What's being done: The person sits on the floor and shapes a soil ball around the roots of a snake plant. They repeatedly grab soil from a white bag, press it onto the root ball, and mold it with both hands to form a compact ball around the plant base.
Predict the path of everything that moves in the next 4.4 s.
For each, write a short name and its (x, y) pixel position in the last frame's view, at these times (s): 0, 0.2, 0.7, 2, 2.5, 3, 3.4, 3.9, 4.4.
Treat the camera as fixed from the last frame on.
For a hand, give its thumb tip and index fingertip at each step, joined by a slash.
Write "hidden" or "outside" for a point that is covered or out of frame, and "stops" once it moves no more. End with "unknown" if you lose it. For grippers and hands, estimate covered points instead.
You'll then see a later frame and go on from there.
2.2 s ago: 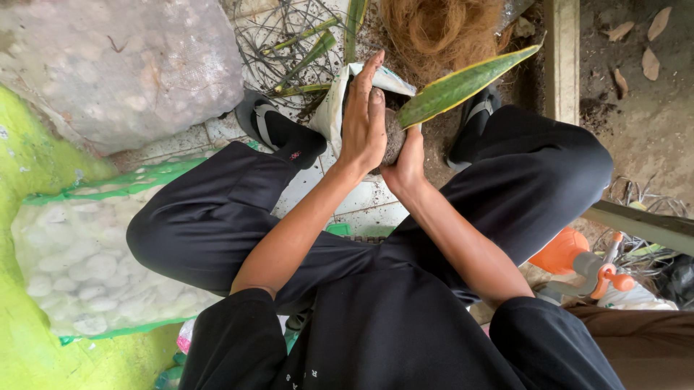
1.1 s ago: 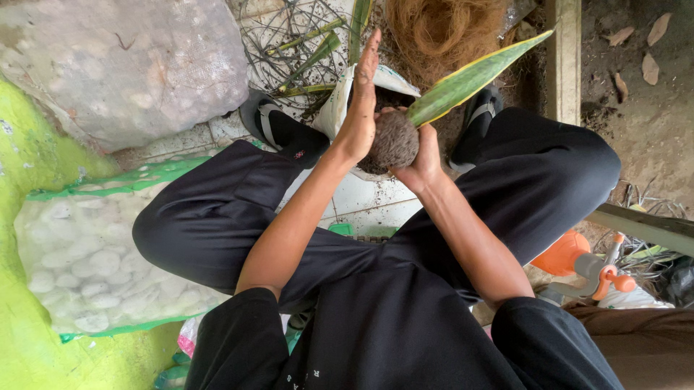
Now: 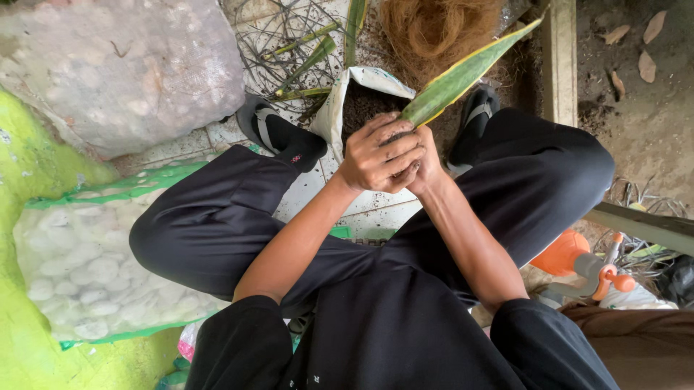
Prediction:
snake plant with soil root ball: (401, 141) (401, 146) (395, 135) (397, 142) (396, 140) (408, 130) (386, 141) (390, 142) (400, 141)
left hand: (418, 162)/(422, 149) (418, 164)/(420, 156) (402, 136)/(409, 134) (415, 147)/(418, 138) (413, 146)/(419, 135) (358, 120)/(393, 82) (349, 130)/(378, 113) (377, 135)/(392, 110) (385, 150)/(408, 118)
right hand: (410, 115)/(393, 115) (408, 121)/(388, 123) (415, 100)/(390, 114) (409, 113)/(390, 115) (408, 103)/(394, 110) (426, 99)/(391, 84) (421, 101)/(377, 86) (432, 98)/(381, 111) (449, 98)/(404, 103)

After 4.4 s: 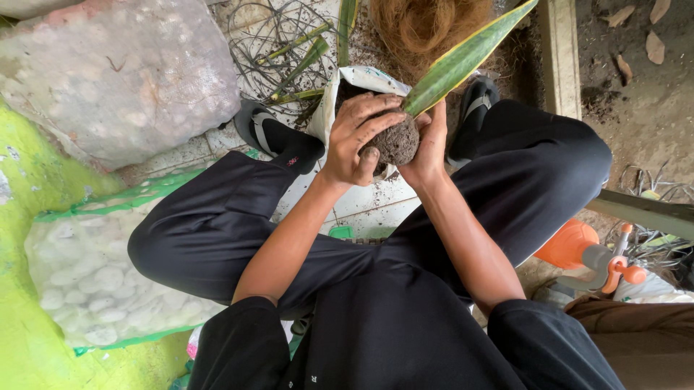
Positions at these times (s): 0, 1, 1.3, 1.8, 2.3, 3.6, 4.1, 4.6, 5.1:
snake plant with soil root ball: (395, 139) (398, 139) (391, 143) (415, 147) (417, 135) (402, 129) (409, 131) (414, 127) (421, 126)
left hand: (376, 149)/(400, 116) (358, 138)/(382, 119) (355, 139)/(377, 119) (359, 115)/(385, 93) (358, 112)/(379, 93) (353, 111)/(359, 87) (379, 166)/(377, 136) (348, 116)/(363, 116) (365, 133)/(365, 112)
right hand: (444, 93)/(398, 101) (446, 93)/(394, 106) (432, 94)/(385, 109) (463, 101)/(409, 114) (458, 93)/(414, 101) (428, 93)/(398, 100) (439, 94)/(410, 102) (444, 95)/(414, 97) (452, 95)/(421, 98)

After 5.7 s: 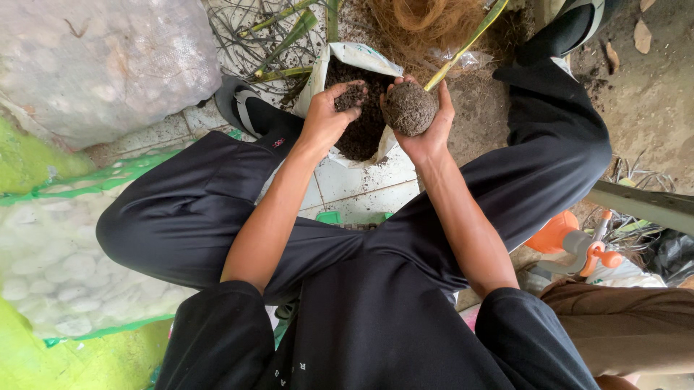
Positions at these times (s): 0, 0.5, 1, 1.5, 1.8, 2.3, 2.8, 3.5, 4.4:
snake plant with soil root ball: (410, 108) (405, 108) (386, 112) (384, 107) (389, 106) (395, 115) (369, 133) (374, 128) (375, 132)
left hand: (359, 111)/(364, 87) (349, 88)/(363, 80) (358, 103)/(366, 86) (343, 98)/(354, 80) (349, 100)/(353, 82) (351, 85)/(361, 79) (351, 120)/(379, 91) (363, 102)/(372, 73) (342, 91)/(360, 78)
right hand: (444, 80)/(410, 77) (440, 83)/(405, 75) (429, 89)/(389, 86) (421, 81)/(385, 79) (425, 80)/(392, 79) (422, 78)/(395, 85) (385, 93)/(355, 98) (383, 96)/(354, 97) (386, 94)/(362, 105)

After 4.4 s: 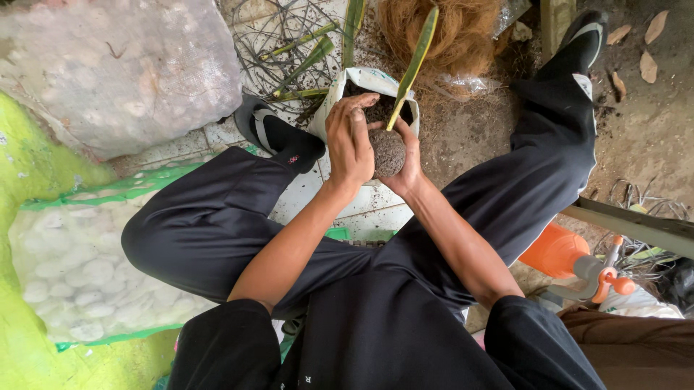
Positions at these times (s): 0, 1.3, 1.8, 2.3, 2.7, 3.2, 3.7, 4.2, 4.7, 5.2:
snake plant with soil root ball: (386, 152) (395, 152) (399, 145) (391, 147) (388, 150) (390, 147) (391, 148) (390, 149) (396, 140) (376, 133)
left hand: (356, 112)/(374, 100) (397, 156)/(403, 144) (373, 148)/(393, 126) (370, 146)/(383, 131) (369, 140)/(386, 130) (363, 144)/(386, 128) (360, 149)/(380, 120) (358, 146)/(382, 120) (399, 164)/(411, 131) (354, 117)/(376, 113)
right hand: (398, 115)/(375, 126) (404, 121)/(389, 119) (429, 101)/(394, 116) (416, 105)/(386, 116) (414, 106)/(384, 115) (418, 102)/(381, 119) (427, 103)/(385, 112) (429, 98)/(382, 113) (431, 99)/(387, 113) (424, 102)/(368, 104)

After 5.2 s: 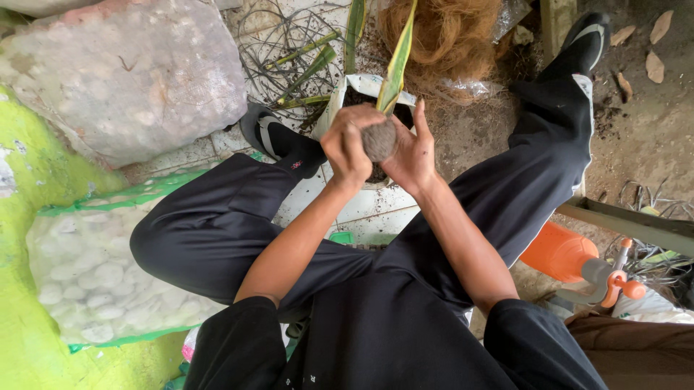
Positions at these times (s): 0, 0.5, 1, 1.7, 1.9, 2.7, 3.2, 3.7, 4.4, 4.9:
snake plant with soil root ball: (377, 138) (398, 137) (399, 145) (395, 148) (394, 149) (399, 147) (399, 148) (397, 133) (368, 143) (373, 133)
left hand: (355, 122)/(377, 118) (376, 133)/(396, 109) (414, 157)/(413, 134) (410, 153)/(406, 141) (409, 151)/(406, 143) (395, 165)/(409, 138) (395, 157)/(408, 131) (352, 113)/(371, 96) (356, 126)/(360, 110) (359, 108)/(377, 109)
right hand: (425, 107)/(369, 110) (406, 112)/(374, 97) (408, 115)/(391, 116) (402, 117)/(387, 119) (405, 120)/(388, 122) (419, 115)/(398, 121) (425, 115)/(400, 115) (453, 116)/(414, 106) (398, 118)/(365, 114) (395, 108)/(387, 85)

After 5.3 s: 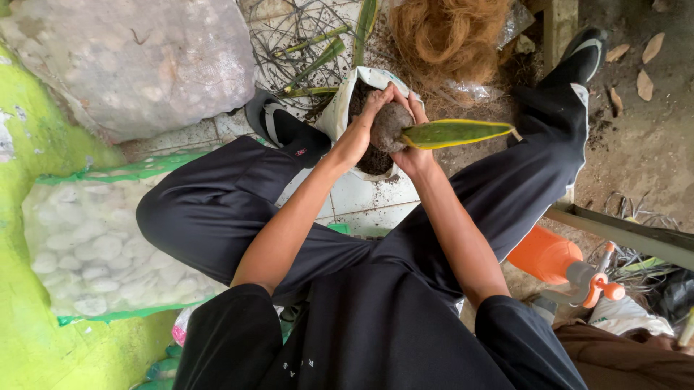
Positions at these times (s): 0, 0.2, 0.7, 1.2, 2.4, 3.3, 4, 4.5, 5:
snake plant with soil root ball: (391, 127) (391, 127) (397, 144) (395, 144) (362, 106) (362, 118) (363, 124) (369, 120) (385, 135)
left hand: (375, 98)/(394, 85) (375, 100)/(387, 80) (394, 128)/(405, 125) (391, 131)/(404, 121) (341, 78)/(371, 78) (350, 94)/(378, 97) (349, 99)/(373, 101) (350, 95)/(380, 99) (371, 100)/(402, 103)
right hand: (417, 98)/(389, 85) (409, 99)/(384, 92) (413, 115)/(402, 115) (414, 114)/(401, 112) (437, 99)/(412, 61) (354, 153)/(385, 80) (388, 134)/(378, 105) (420, 107)/(404, 85) (415, 93)/(395, 86)

